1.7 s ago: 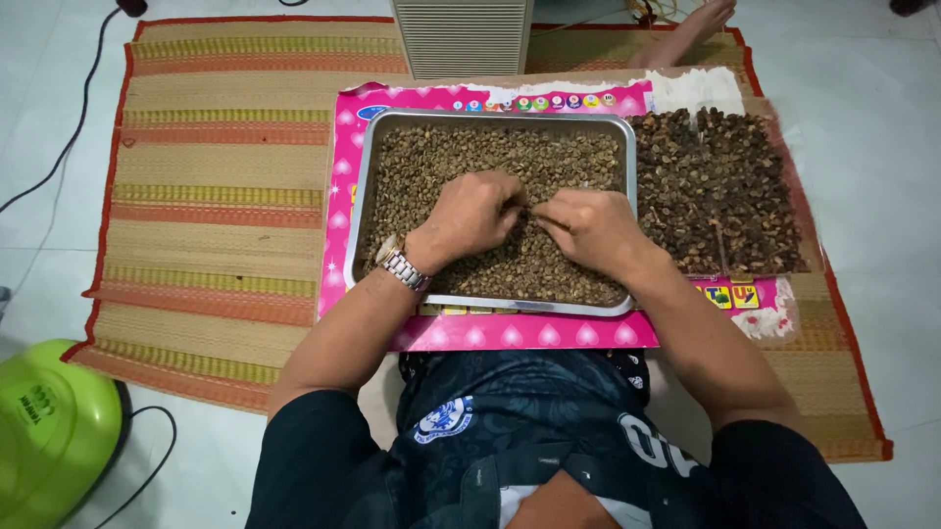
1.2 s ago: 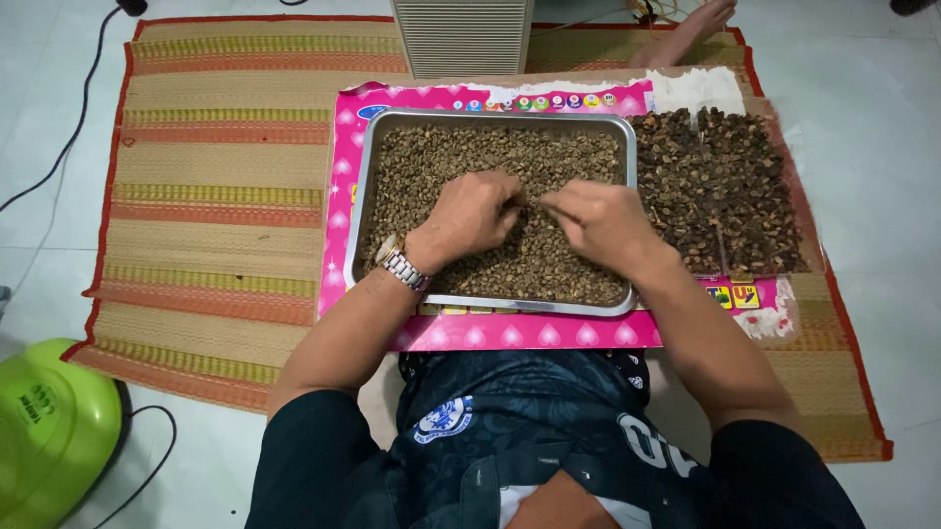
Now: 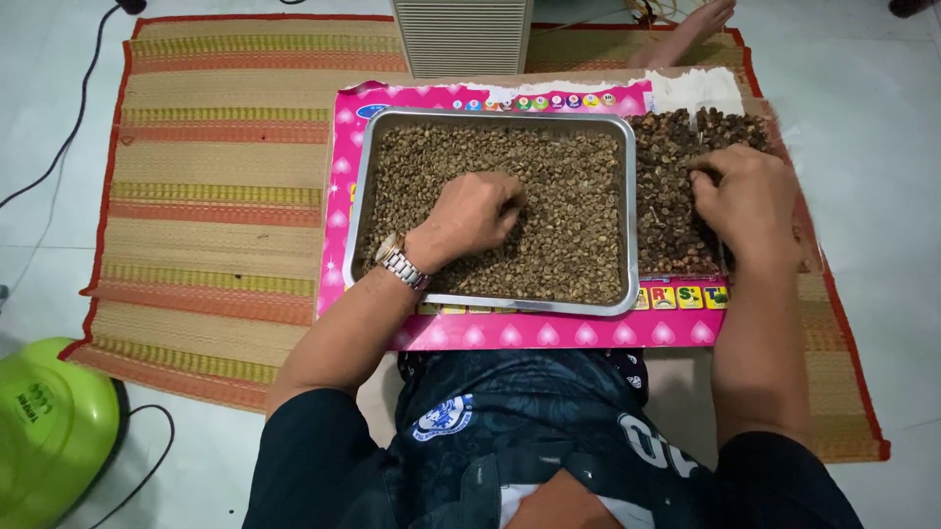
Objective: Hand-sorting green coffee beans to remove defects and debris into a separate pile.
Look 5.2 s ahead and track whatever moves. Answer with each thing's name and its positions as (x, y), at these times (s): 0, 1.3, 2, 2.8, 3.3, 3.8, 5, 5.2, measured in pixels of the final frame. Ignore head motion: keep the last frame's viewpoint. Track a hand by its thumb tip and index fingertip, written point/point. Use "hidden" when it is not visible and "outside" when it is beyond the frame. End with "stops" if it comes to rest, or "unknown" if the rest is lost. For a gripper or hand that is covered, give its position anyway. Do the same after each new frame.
right hand: (704, 177)/(696, 162) (709, 169)/(698, 153) (705, 184)/(699, 171) (538, 236)/(542, 229) (518, 222)/(527, 223) (517, 212)/(531, 213) (528, 216)/(537, 218) (529, 218)/(539, 218)

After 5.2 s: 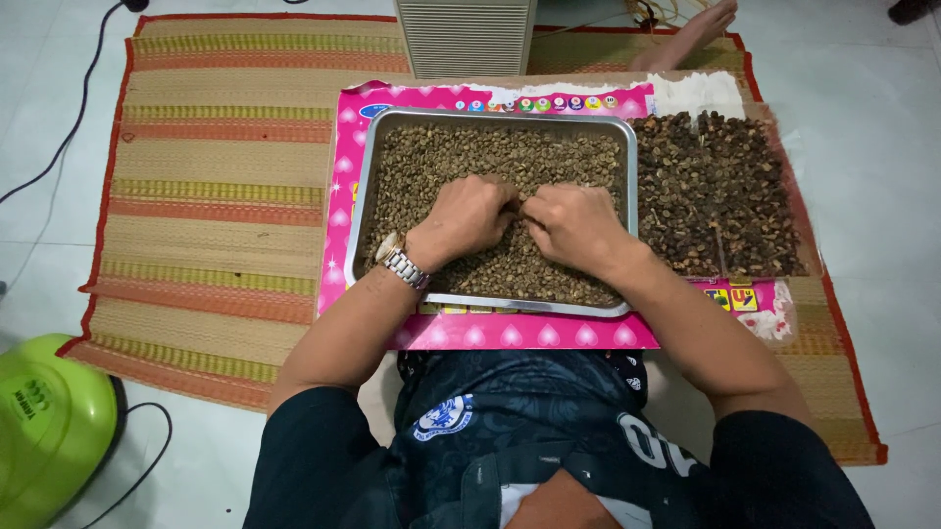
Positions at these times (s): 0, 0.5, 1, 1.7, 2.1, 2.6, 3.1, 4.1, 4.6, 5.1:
right hand: (530, 217)/(539, 218) (583, 185)/(585, 186) (564, 209)/(567, 206) (563, 211)/(559, 207) (557, 220)/(549, 212) (556, 218)/(549, 210) (564, 216)/(553, 211) (725, 468)/(693, 423) (621, 347)/(615, 350) (538, 233)/(542, 223)

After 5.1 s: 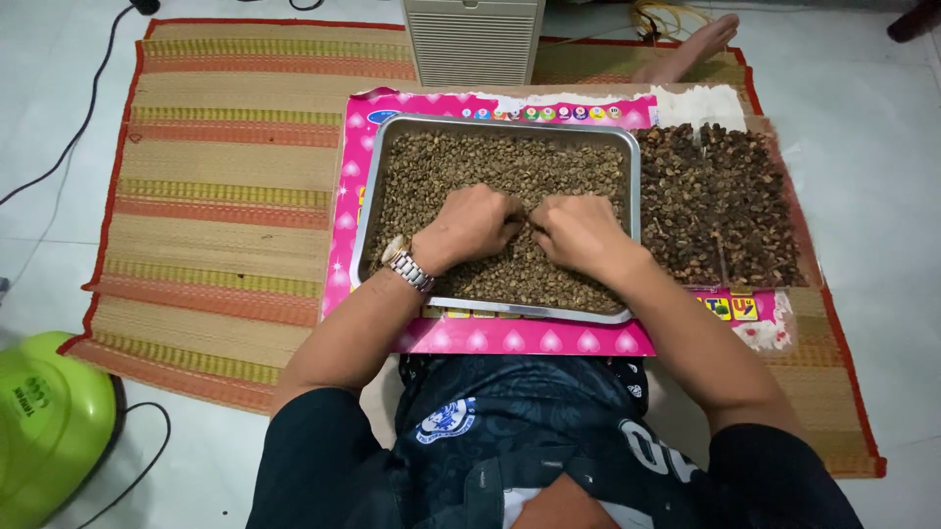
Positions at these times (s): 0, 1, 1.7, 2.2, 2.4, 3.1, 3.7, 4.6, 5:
left hand: (510, 229)/(507, 224) (521, 242)/(515, 231) (510, 231)/(505, 226) (485, 191)/(485, 191) (485, 200)/(488, 199) (480, 194)/(489, 194) (476, 189)/(488, 189) (488, 195)/(495, 191) (489, 194)/(497, 191)
right hand: (541, 239)/(544, 230) (585, 189)/(592, 190) (533, 241)/(535, 224) (554, 221)/(555, 214) (583, 163)/(577, 153) (622, 198)/(608, 175) (588, 180)/(571, 156) (594, 185)/(597, 190) (584, 184)/(572, 186)

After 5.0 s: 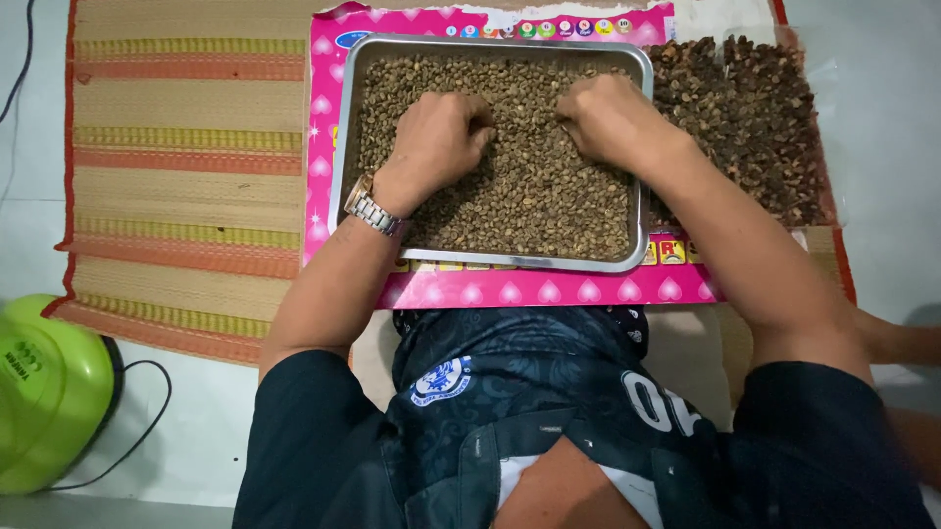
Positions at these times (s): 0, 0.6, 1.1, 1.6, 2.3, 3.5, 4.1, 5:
right hand: (583, 115)/(569, 118) (583, 115)/(570, 113) (589, 120)/(566, 125) (588, 117)/(585, 124) (646, 96)/(632, 80) (563, 112)/(575, 114) (723, 116)/(735, 99) (549, 124)/(547, 119)

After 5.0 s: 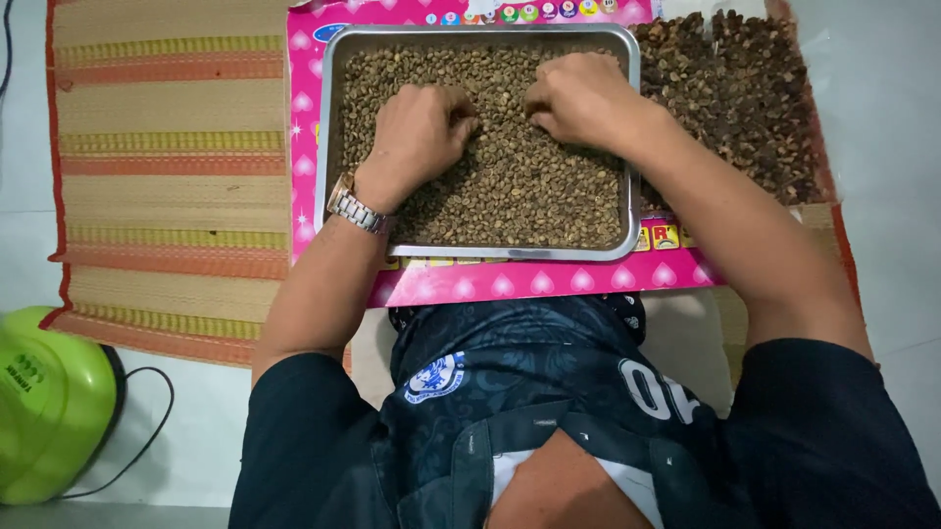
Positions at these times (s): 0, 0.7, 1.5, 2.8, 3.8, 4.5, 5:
right hand: (537, 112)/(534, 107) (678, 73)/(674, 61) (607, 104)/(599, 99) (602, 92)/(592, 80) (601, 162)/(593, 133) (549, 113)/(560, 118) (559, 100)/(554, 96)

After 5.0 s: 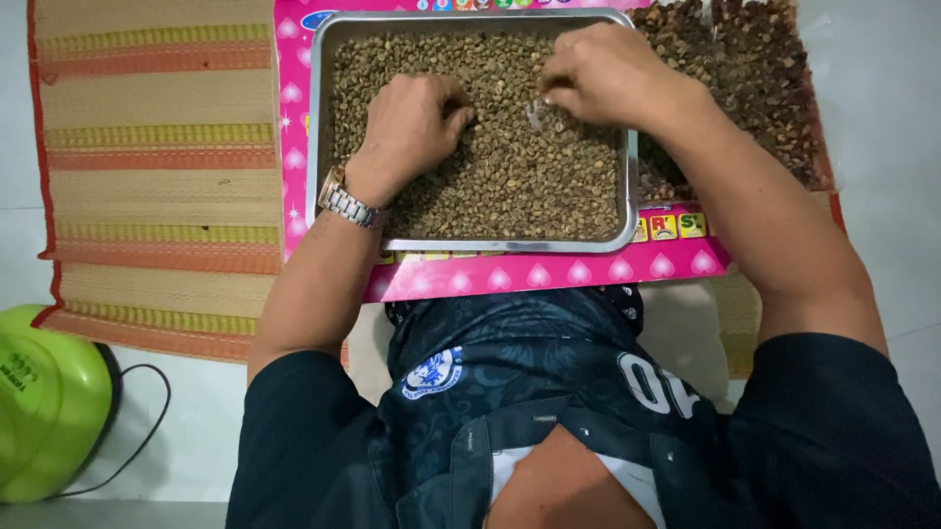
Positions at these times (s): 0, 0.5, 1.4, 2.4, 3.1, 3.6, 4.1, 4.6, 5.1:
right hand: (557, 92)/(552, 88) (556, 109)/(547, 111) (756, 85)/(746, 61) (549, 92)/(548, 88) (705, 52)/(704, 26) (573, 80)/(571, 67) (594, 74)/(579, 59) (598, 70)/(597, 76) (624, 60)/(607, 39)

